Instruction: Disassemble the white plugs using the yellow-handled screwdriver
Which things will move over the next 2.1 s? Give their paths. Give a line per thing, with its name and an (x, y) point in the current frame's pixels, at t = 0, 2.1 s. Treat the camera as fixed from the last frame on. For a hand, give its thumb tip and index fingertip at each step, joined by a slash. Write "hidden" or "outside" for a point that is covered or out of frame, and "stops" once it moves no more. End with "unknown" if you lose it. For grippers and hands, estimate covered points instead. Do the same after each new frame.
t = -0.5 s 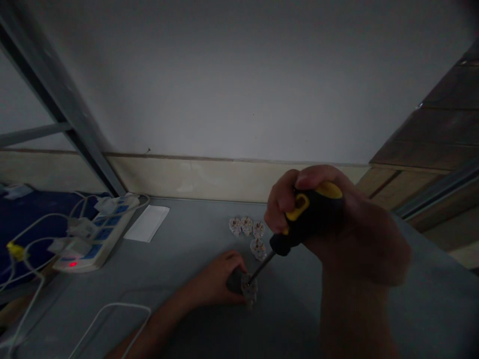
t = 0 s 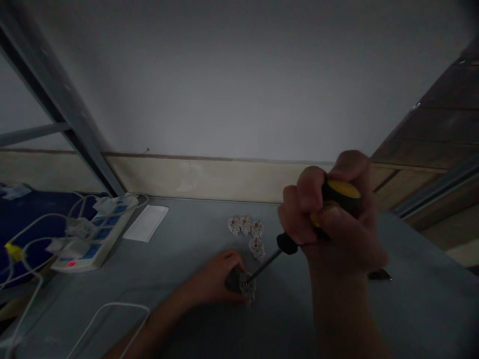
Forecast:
right hand: (319, 209)/(349, 183) (306, 214)/(346, 190)

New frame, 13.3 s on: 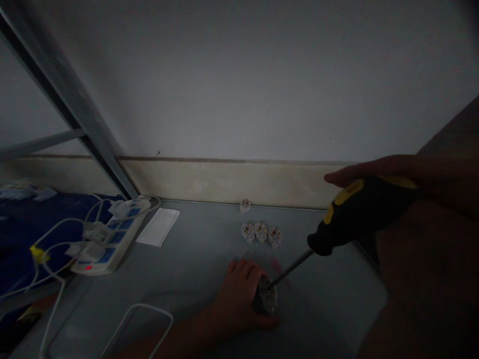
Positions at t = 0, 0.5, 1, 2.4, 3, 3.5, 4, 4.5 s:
yellow and black screwdriver: (338, 227) (322, 220) (317, 221) (361, 195) (348, 196) (344, 216) (296, 258) (284, 264)
small screw: hidden hidden hidden (263, 264) (249, 265) hidden hidden hidden
left hand: (280, 331)/(268, 282) (279, 331)/(267, 280) (274, 330)/(266, 279) (271, 308)/(258, 273) (251, 266)/(251, 264) (256, 277)/(260, 278) (252, 274)/(260, 275) (268, 329)/(265, 279)
right hand: (398, 189)/(355, 168) (335, 202)/(341, 163) (323, 206)/(339, 159) (408, 166)/(436, 123) (405, 173)/(433, 124) (389, 200)/(412, 181) (337, 253)/(335, 246) (322, 255)/(319, 246)

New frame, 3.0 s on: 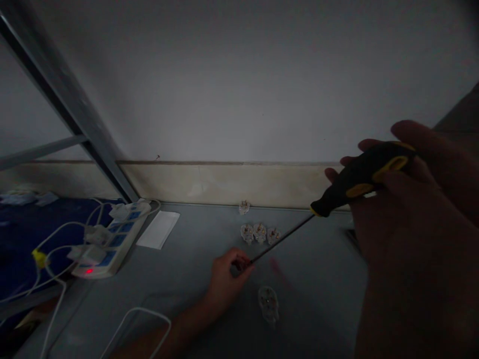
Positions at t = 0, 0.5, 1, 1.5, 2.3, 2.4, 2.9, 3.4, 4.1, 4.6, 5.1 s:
yellow and black screwdriver: (337, 194) (338, 215) (295, 260) (284, 266) stops
white plug housing: (269, 303) (269, 303) (269, 303) (268, 304) (263, 313) (264, 313) (263, 319) (261, 318) (273, 346) stops
white plug faceplate: hidden hidden hidden hidden hidden hidden hidden (270, 304) (272, 287) (260, 299) (255, 300)
left hand: (250, 267)/(250, 265) (255, 278)/(259, 279) (250, 275)/(259, 275) (267, 329)/(263, 280) (260, 345)/(266, 305) (261, 345)/(268, 305) (264, 348)/(266, 308) (262, 339)/(263, 301) outside/(270, 317) (262, 318)/(260, 284) (259, 314)/(261, 283)
right hand: (384, 172)/(404, 127) (375, 198)/(397, 179) (333, 252)/(332, 246) (319, 254)/(316, 246) (257, 316)/(261, 297) (258, 315)/(263, 296) (259, 315)/(265, 302) (260, 308)/(266, 303) (273, 277)/(266, 272) (266, 292)/(255, 277) (261, 297)/(259, 295)

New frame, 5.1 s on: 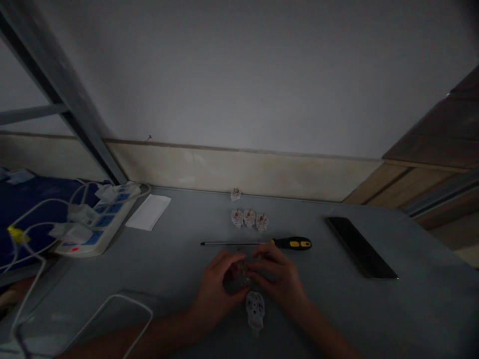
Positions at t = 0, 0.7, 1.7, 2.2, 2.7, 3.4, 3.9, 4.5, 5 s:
right hand: (248, 270)/(246, 269) (259, 254)/(258, 256) (268, 250)/(263, 249) (264, 253)/(261, 251) (263, 254)/(261, 252) (261, 258)/(260, 256) (260, 256)/(258, 256) (265, 251)/(264, 251) (261, 255)/(258, 257)

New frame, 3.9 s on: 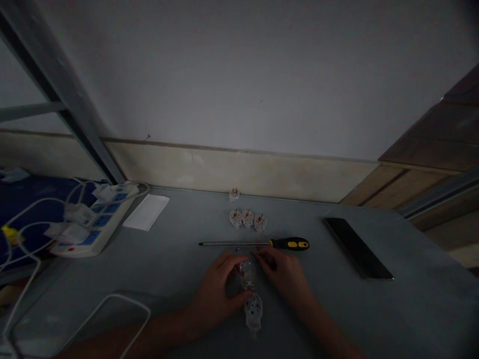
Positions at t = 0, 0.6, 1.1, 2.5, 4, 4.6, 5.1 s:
left hand: (247, 292)/(250, 262) (246, 293)/(250, 262) (247, 291)/(250, 262) (240, 288)/(240, 262) (233, 293)/(234, 294) (237, 299)/(238, 264) (236, 283)/(241, 257)

